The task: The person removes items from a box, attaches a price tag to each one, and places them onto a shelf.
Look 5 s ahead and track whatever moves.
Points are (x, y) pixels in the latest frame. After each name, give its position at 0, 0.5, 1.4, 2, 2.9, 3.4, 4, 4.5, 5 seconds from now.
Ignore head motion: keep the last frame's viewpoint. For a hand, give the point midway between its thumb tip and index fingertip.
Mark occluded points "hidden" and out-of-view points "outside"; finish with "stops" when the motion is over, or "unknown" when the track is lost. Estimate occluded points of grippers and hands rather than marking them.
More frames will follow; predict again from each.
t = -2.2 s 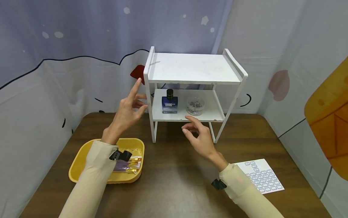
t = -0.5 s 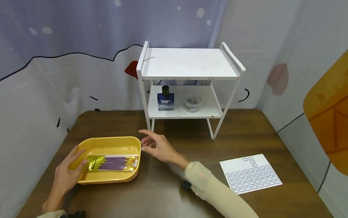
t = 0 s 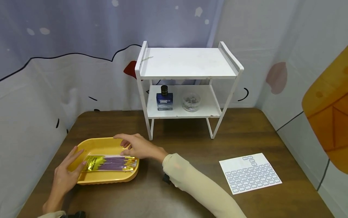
pack of purple paintbrushes: (113, 163) (113, 163) (109, 165) (109, 165) (109, 149) (113, 141) (157, 147) (187, 162) (188, 170)
right hand: (117, 145) (109, 153) (109, 160) (108, 160) (107, 142) (110, 133) (151, 140) (178, 155) (179, 164)

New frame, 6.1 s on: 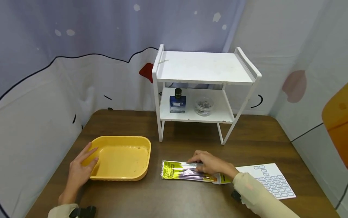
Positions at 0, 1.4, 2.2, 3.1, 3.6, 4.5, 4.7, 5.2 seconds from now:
left hand: (98, 152) (104, 146) (193, 167) (240, 207) (240, 208) unknown
right hand: (189, 165) (257, 164) (261, 170) (261, 168) (262, 170) (267, 164) stops

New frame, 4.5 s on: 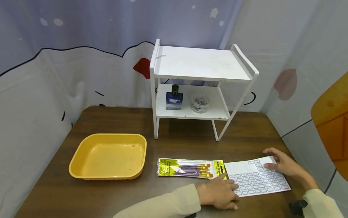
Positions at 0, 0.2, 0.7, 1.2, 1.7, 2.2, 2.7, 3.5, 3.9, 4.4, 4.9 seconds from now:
white sheet of price labels: (257, 177) (258, 176) (259, 174) (267, 164) (257, 159) (234, 165) (226, 171) (225, 174) (225, 174) (225, 173) (223, 178)
small blue-bordered price sticker: (251, 162) (251, 162) (251, 160) (258, 148) (244, 143) (223, 148) (218, 150) (217, 154) stops
right hand: (259, 160) (260, 161) (260, 162) (269, 149) (258, 143) (237, 147) (231, 149) (229, 153) (230, 154) (230, 155) (228, 157)

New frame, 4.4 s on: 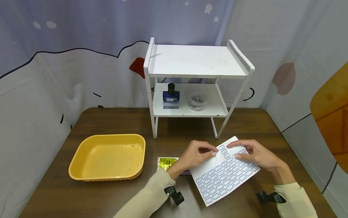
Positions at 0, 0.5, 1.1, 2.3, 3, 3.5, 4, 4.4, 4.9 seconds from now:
white sheet of price labels: (223, 171) (222, 175) (221, 175) (246, 165) (259, 171) (255, 171) stops
small blue-bordered price sticker: (215, 152) (215, 152) (214, 152) (207, 155) (201, 156) (197, 159) (195, 159) (192, 157) (192, 160)
left hand: (214, 152) (215, 152) (213, 150) (205, 154) (199, 155) (195, 158) (192, 158) (191, 157) (191, 160)
right hand: (229, 152) (227, 154) (227, 156) (252, 152) (266, 160) (270, 160) (248, 147) (211, 155) (200, 166)

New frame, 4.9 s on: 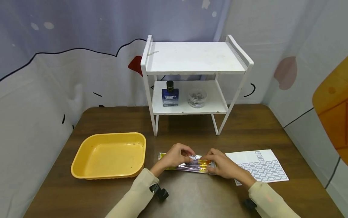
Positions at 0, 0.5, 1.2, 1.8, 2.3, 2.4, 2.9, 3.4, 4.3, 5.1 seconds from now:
small blue-bordered price sticker: (192, 157) (192, 162) (191, 164) (190, 164) hidden hidden hidden hidden (188, 165) (189, 165)
left hand: (192, 158) (191, 161) (189, 163) (189, 162) (189, 163) (189, 163) (188, 162) (185, 167) (167, 119) (147, 91)

